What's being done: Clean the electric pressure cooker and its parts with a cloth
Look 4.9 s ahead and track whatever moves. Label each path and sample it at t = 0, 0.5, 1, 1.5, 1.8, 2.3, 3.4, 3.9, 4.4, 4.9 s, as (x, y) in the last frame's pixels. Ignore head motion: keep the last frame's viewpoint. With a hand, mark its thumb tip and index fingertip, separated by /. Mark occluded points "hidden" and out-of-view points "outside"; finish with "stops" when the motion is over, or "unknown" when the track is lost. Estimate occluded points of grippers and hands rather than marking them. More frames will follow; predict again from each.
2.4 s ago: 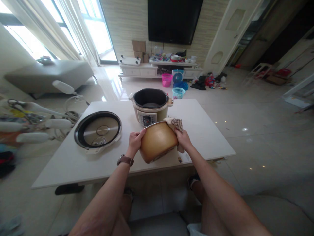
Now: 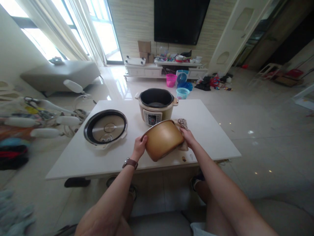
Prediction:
beige patterned cloth: (183, 129) (181, 127) (169, 123) (176, 124) (180, 124) (177, 125) (169, 127) (185, 129) (182, 123) (170, 122)
left hand: (148, 135)/(143, 143) (155, 133)/(146, 141) (154, 133)/(145, 141) (150, 133)/(145, 141) (154, 130)/(148, 140) (150, 131)/(144, 141) (155, 130)/(149, 139) (149, 134)/(148, 139) (152, 129)/(148, 138) (151, 131)/(147, 139)
right hand: (180, 128)/(176, 128) (178, 127)/(174, 127) (171, 130)/(167, 124) unknown

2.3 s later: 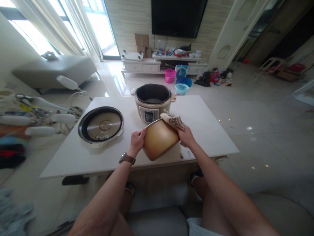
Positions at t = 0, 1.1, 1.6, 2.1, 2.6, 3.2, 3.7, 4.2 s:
beige patterned cloth: (174, 122) (165, 124) (183, 125) (180, 120) (166, 119) (182, 125) (166, 122) (183, 125)
right hand: (174, 126)/(171, 122) (168, 134)/(163, 124) (179, 124)/(176, 125) (177, 122)/(174, 121) (168, 127)/(166, 120) (180, 123)/(177, 125) (166, 135)/(159, 123) (179, 123)/(177, 124)

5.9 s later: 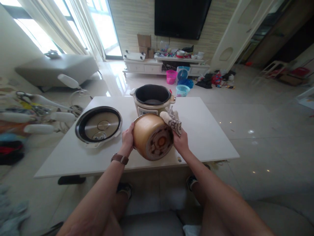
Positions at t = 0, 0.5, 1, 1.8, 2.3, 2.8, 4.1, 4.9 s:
golden inner pot: (153, 137) (153, 137) (153, 137) (157, 136) (162, 139) (163, 141) (158, 148) (167, 142)
beige patterned cloth: (172, 121) (151, 146) (163, 137) (180, 123) (189, 125) (187, 127) (172, 130) (154, 132)
right hand: (172, 128)/(171, 122) (148, 166)/(141, 155) unknown

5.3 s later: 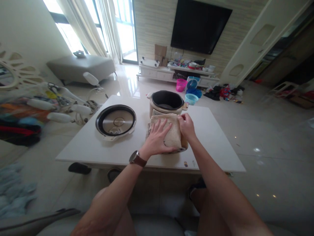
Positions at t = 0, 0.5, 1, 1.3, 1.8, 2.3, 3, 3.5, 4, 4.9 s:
golden inner pot: (184, 142) (179, 141) (180, 139) (191, 153) (178, 136) (183, 139) (182, 137) (179, 137) (176, 135) (177, 134)
beige patterned cloth: (166, 132) (172, 128) (171, 125) (178, 134) (157, 132) (175, 127) (164, 127) (166, 124) (156, 129) (157, 136)
left hand: (176, 151)/(173, 124) (172, 142)/(177, 126) (174, 137)/(175, 127) (182, 150)/(190, 133) (160, 127)/(161, 126) (178, 140)/(180, 126) (168, 128)/(167, 124) (169, 131)/(168, 124) (159, 125)/(160, 125) (159, 128)/(162, 130)
right hand: (177, 117)/(179, 120) (188, 124)/(190, 135) (193, 126)/(192, 136) (192, 124)/(189, 131) (191, 123)/(195, 134) (190, 124)/(194, 134) (190, 122)/(196, 132) (189, 125)/(194, 134) (190, 125)/(194, 134) (192, 124)/(195, 133)

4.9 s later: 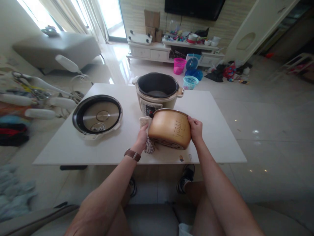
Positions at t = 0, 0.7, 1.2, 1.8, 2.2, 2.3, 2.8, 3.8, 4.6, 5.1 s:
golden inner pot: (170, 128) (173, 130) (170, 129) (171, 131) (170, 130) (170, 130) (173, 132) (176, 132) (178, 133) (173, 129)
beige patterned cloth: (147, 130) (156, 116) (146, 120) (152, 115) (146, 128) (146, 126) (160, 116) (161, 116) (163, 116) (152, 114)
left hand: (149, 121)/(153, 123) (160, 132)/(160, 116) (150, 120)/(150, 115) (155, 123)/(155, 117) (149, 120)/(152, 121) (148, 119)/(151, 119) (163, 131)/(165, 117) (165, 131)/(166, 117) (168, 128)/(169, 116) (155, 121)/(156, 116)
right hand: (187, 115)/(192, 126) (187, 115)/(192, 127) (195, 115)/(193, 127) (186, 112)/(192, 126) (190, 113)/(193, 126) (190, 113)/(193, 127) (189, 114)/(191, 127) (189, 111)/(194, 125) (188, 113)/(194, 126) (194, 114)/(195, 126)

